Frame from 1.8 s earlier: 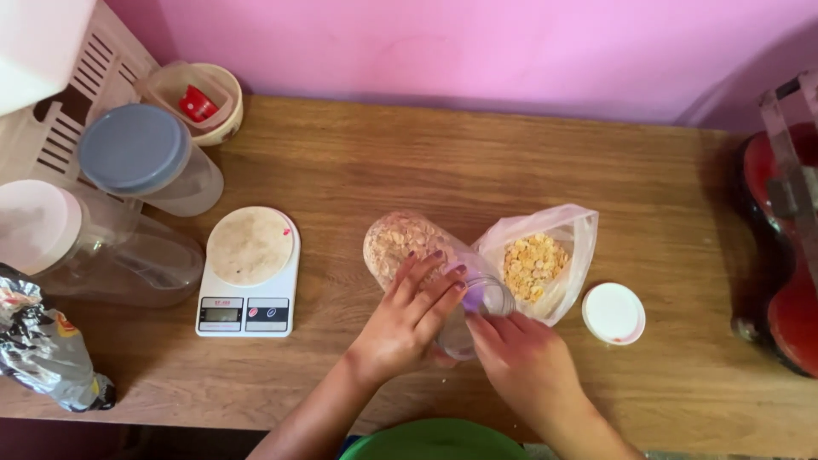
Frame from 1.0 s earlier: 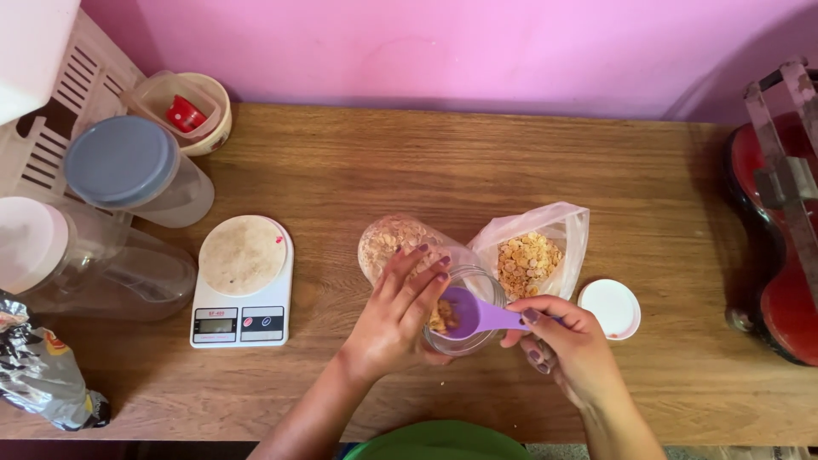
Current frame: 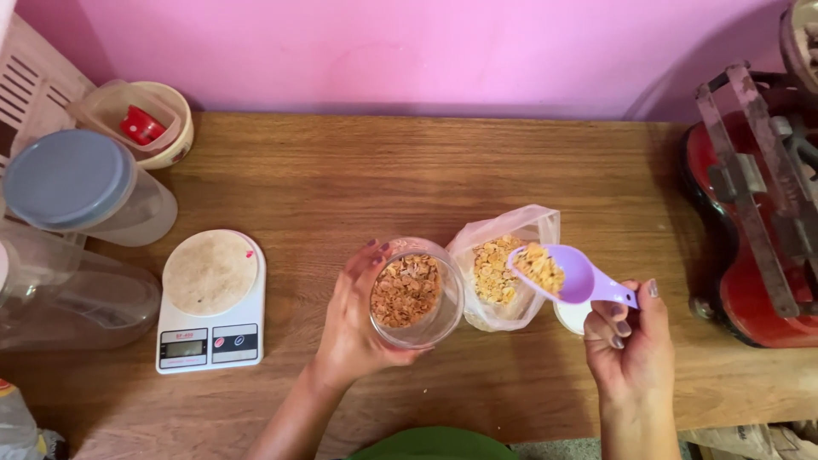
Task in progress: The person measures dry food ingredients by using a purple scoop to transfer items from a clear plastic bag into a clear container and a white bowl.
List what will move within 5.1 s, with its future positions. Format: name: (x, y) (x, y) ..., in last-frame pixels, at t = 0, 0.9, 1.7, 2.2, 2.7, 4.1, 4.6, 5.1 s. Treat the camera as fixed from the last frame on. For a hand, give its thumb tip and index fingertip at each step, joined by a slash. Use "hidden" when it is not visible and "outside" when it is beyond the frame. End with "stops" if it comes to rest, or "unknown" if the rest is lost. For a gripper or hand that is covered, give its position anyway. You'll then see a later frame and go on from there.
clear plastic jar of cereal flakes: (412, 290) (407, 289) (395, 265) (398, 252) (397, 254) (399, 259) (405, 269) (423, 294)
purple plastic scoop: (579, 279) (592, 276) (574, 275) (566, 267) (559, 267) (499, 295) (563, 289) (456, 320)
left hand: (430, 349)/(382, 260) (424, 349)/(371, 259) (407, 319)/(350, 227) (411, 305)/(351, 217) (411, 307)/(353, 220) (413, 313)/(357, 226) (420, 326)/(364, 237) (449, 362)/(408, 277)
right hand: (648, 283)/(631, 292) (665, 290)/(639, 294) (637, 282)/(616, 287) (620, 273)/(599, 281) (607, 278)/(591, 284) (499, 334)/(509, 322) (625, 313)/(604, 309) (487, 385)/(482, 359)

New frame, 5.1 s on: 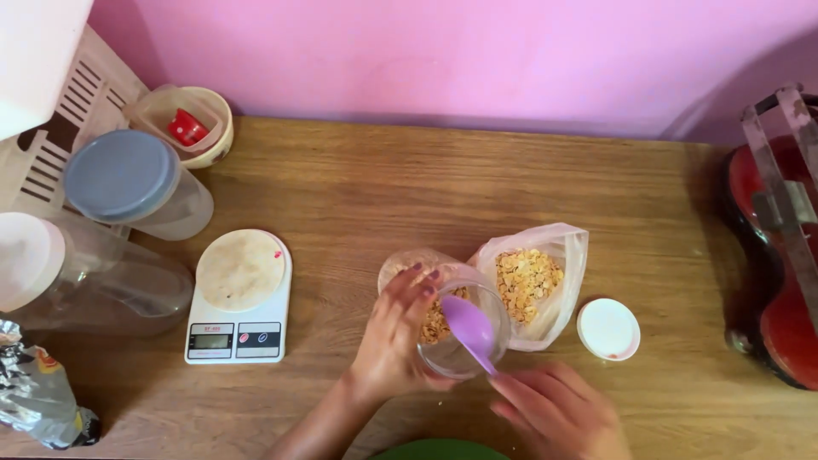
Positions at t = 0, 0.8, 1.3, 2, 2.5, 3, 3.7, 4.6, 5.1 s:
clear plastic jar of cereal flakes: (445, 310) (458, 323) (459, 323) (452, 315) (449, 311) stops
purple plastic scoop: (476, 337) (468, 315) (479, 363) (535, 345) (595, 325) (612, 302) (600, 311) (577, 302) (586, 300)
left hand: (467, 381)/(431, 293) (487, 398)/(466, 321) (484, 403)/(460, 315) (477, 386)/(444, 298) (468, 382)/(431, 292) (464, 378)/(424, 287) stops
right hand: (504, 407)/(500, 380) (476, 365)/(465, 344) (524, 370)/(500, 360) (607, 341)/(588, 344) (659, 344)/(652, 340) (668, 321)/(648, 321) (636, 332)/(628, 325) (589, 339)/(588, 327) (609, 343)/(607, 334)

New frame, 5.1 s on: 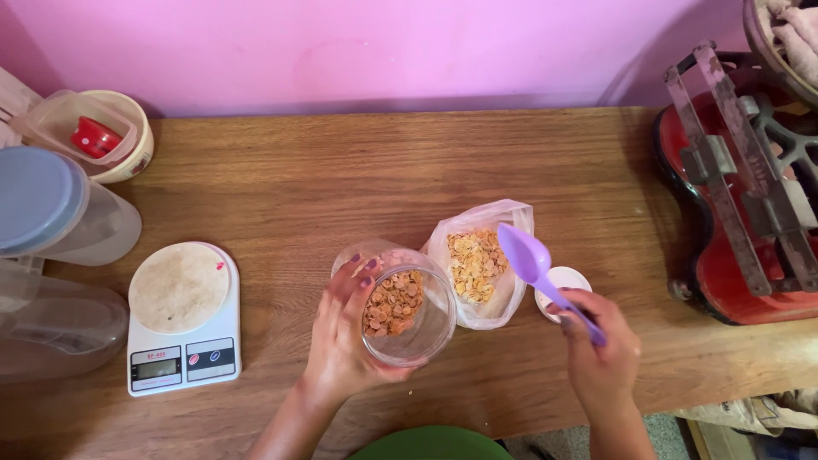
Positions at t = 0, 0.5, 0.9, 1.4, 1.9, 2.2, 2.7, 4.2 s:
clear plastic jar of cereal flakes: (396, 302) (404, 306) (412, 312) (414, 311) (415, 309) (407, 310) (400, 302) (395, 305)
purple plastic scoop: (538, 271) (456, 335) (421, 318) (430, 358) (470, 336) (502, 328) (568, 269) (532, 268)
left hand: (426, 364)/(370, 282) (437, 380)/(392, 294) (455, 391)/(429, 322) (462, 396)/(431, 320) (457, 382)/(419, 308) (451, 377)/(406, 302) (432, 363)/(374, 284) (429, 364)/(369, 288)
right hand: (563, 310)/(560, 301) (490, 394)/(482, 367) (445, 365)/(432, 350) (459, 371)/(436, 366) (524, 338)/(504, 326) (558, 331)/(539, 318) (614, 298)/(604, 285) (563, 320)/(557, 307)

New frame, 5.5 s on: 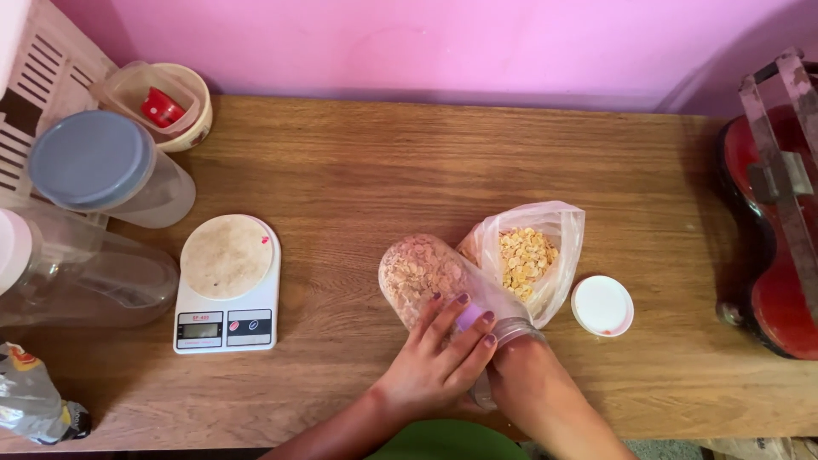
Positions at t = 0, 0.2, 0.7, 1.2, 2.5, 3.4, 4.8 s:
clear plastic jar of cereal flakes: (458, 312) (458, 313) (457, 313) (451, 304) (437, 292) stops
purple plastic scoop: (473, 319) (467, 333) (506, 354) (522, 342) (600, 284) (592, 281) (613, 317)
left hand: (503, 413)/(490, 341) (501, 411)/(491, 343) (501, 410)/(481, 329) (492, 380)/(453, 301) (465, 348)/(405, 270) (464, 350)/(408, 272) (465, 360)/(411, 281)
right hand: (475, 386)/(473, 389) (492, 369)/(488, 379) (550, 359)/(523, 346) (577, 355)/(554, 337) (636, 316)/(628, 295) (621, 319)/(616, 296) (657, 361)/(657, 339)

